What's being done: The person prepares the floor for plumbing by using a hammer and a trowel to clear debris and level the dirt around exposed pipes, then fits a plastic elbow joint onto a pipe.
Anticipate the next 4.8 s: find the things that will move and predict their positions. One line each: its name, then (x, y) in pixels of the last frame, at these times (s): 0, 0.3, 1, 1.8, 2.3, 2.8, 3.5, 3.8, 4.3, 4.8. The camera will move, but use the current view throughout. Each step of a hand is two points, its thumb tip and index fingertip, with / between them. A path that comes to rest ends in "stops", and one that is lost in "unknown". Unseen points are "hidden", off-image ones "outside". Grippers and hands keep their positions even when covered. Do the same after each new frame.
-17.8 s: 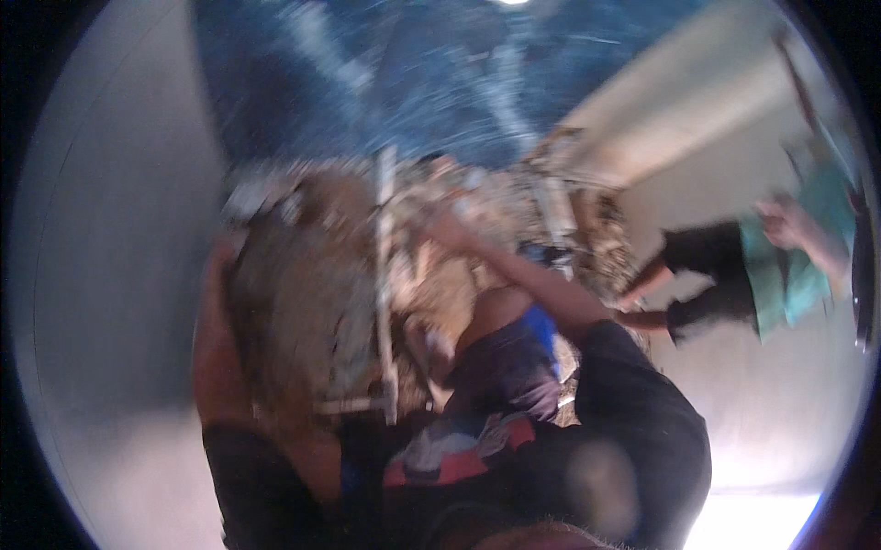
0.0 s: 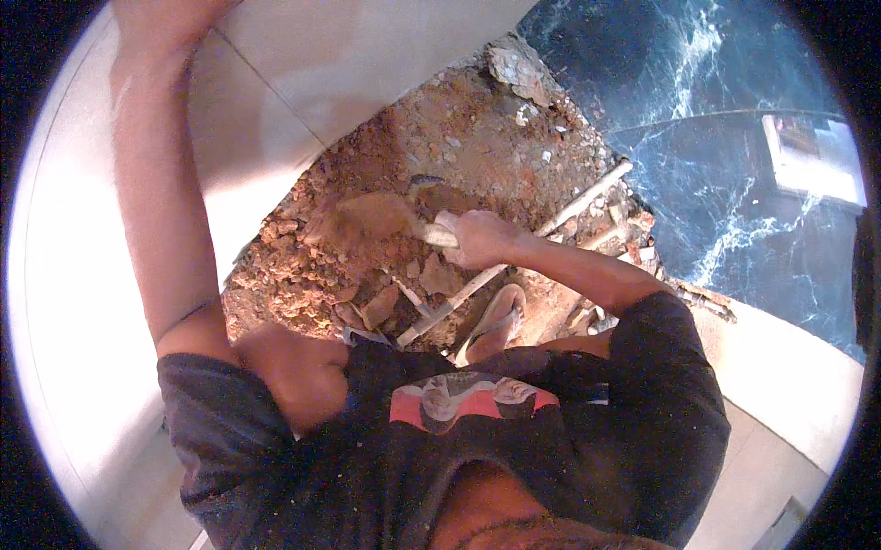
wooden-handled trowel: (392, 221) (486, 174) (574, 217) (443, 170) (478, 161) (467, 178) (478, 180) (459, 163) (506, 148) (496, 188)
right hand: (450, 256)/(447, 225) (522, 217)/(521, 183) (572, 267)/(583, 252) (459, 215)/(468, 198) (507, 199)/(512, 180) (474, 188)/(480, 177) (489, 195)/(494, 184) (461, 169)/(470, 169) (507, 184)/(509, 177) (514, 210)/(516, 195)

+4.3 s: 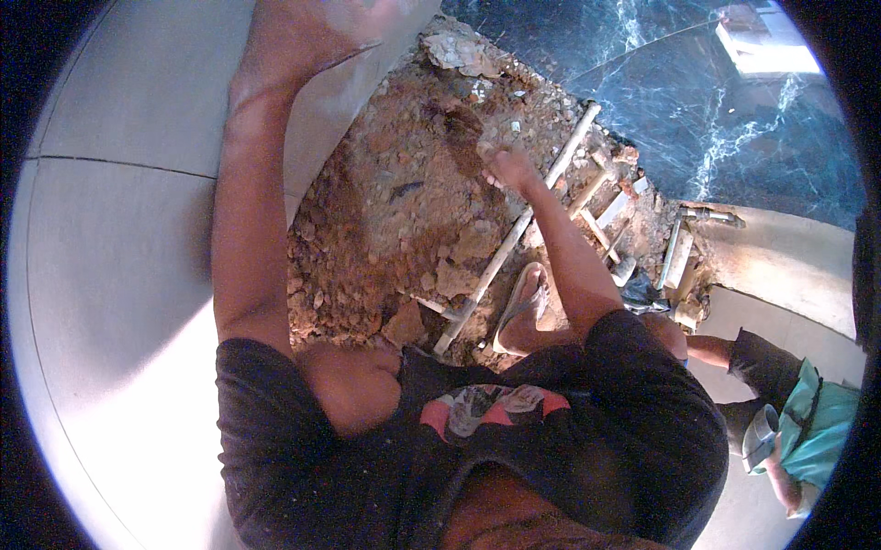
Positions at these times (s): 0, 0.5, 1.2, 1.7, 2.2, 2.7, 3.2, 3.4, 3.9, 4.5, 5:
wooden-handled trowel: (471, 132) (473, 176) stops
gray plastic elbow joint: (760, 436) (760, 436) (760, 436) (798, 361) (642, 161) (454, 102) (414, 112) (402, 114) (403, 112) stops
left hand: outside outside (434, 43)/(427, 28) (463, 96)/(456, 86) (547, 157)/(531, 113) (440, 94)/(449, 103) (393, 123)/(398, 121) (385, 118)/(390, 119) (385, 112)/(389, 118) (390, 109)/(388, 116) (394, 112)/(393, 114)
right hand: (484, 166)/(483, 159) (501, 193)/(497, 177) (749, 317)/(753, 319) (786, 361)/(803, 365) (627, 193)/(646, 181) (461, 137)/(467, 119) (451, 123)/(455, 92) (471, 89)/(483, 67) (448, 69)/(465, 64) (442, 68)/(451, 50) (458, 69)/(472, 52)

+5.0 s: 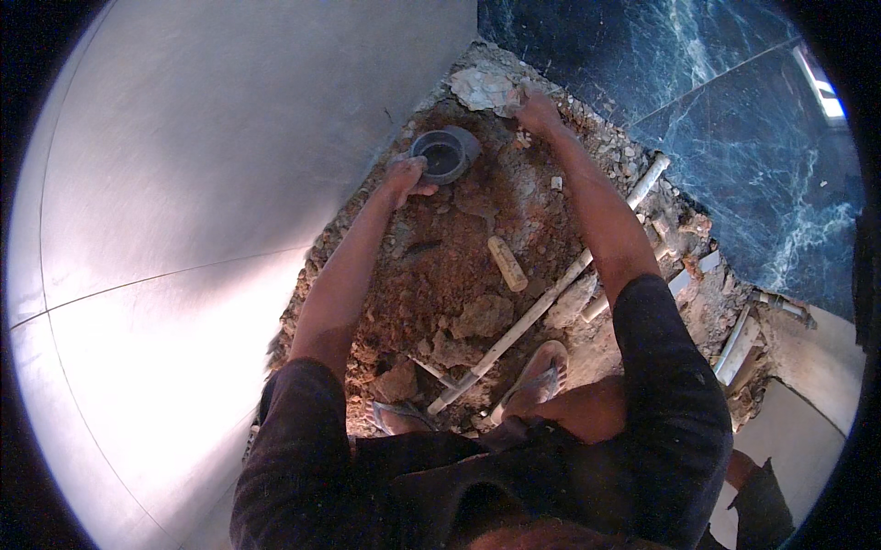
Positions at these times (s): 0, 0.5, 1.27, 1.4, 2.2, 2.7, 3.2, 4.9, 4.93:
wooden-handled trowel: (494, 242) (494, 242) (532, 155) (511, 160) (522, 140) (428, 249) (527, 154) (487, 183) (480, 190)
gray plastic elbow joint: (445, 154) (441, 154) (310, 322) (303, 334) (288, 351) (290, 356) (287, 352) (280, 355) (280, 355)
left hand: (423, 158)/(427, 159) (420, 158)/(423, 158) (279, 338)/(288, 316) (272, 347)/(281, 328) (258, 361)/(264, 342) (264, 372)/(265, 352) (259, 366)/(259, 355) (242, 373)/(243, 368) (240, 373)/(239, 365)
right hand: (504, 107)/(524, 86) (513, 139)/(525, 133) (527, 176)/(523, 167) (507, 180)/(504, 171) (538, 153)/(547, 143) (464, 268)/(465, 245) (546, 159)/(556, 146) (493, 195)/(503, 183) (489, 200)/(499, 185)

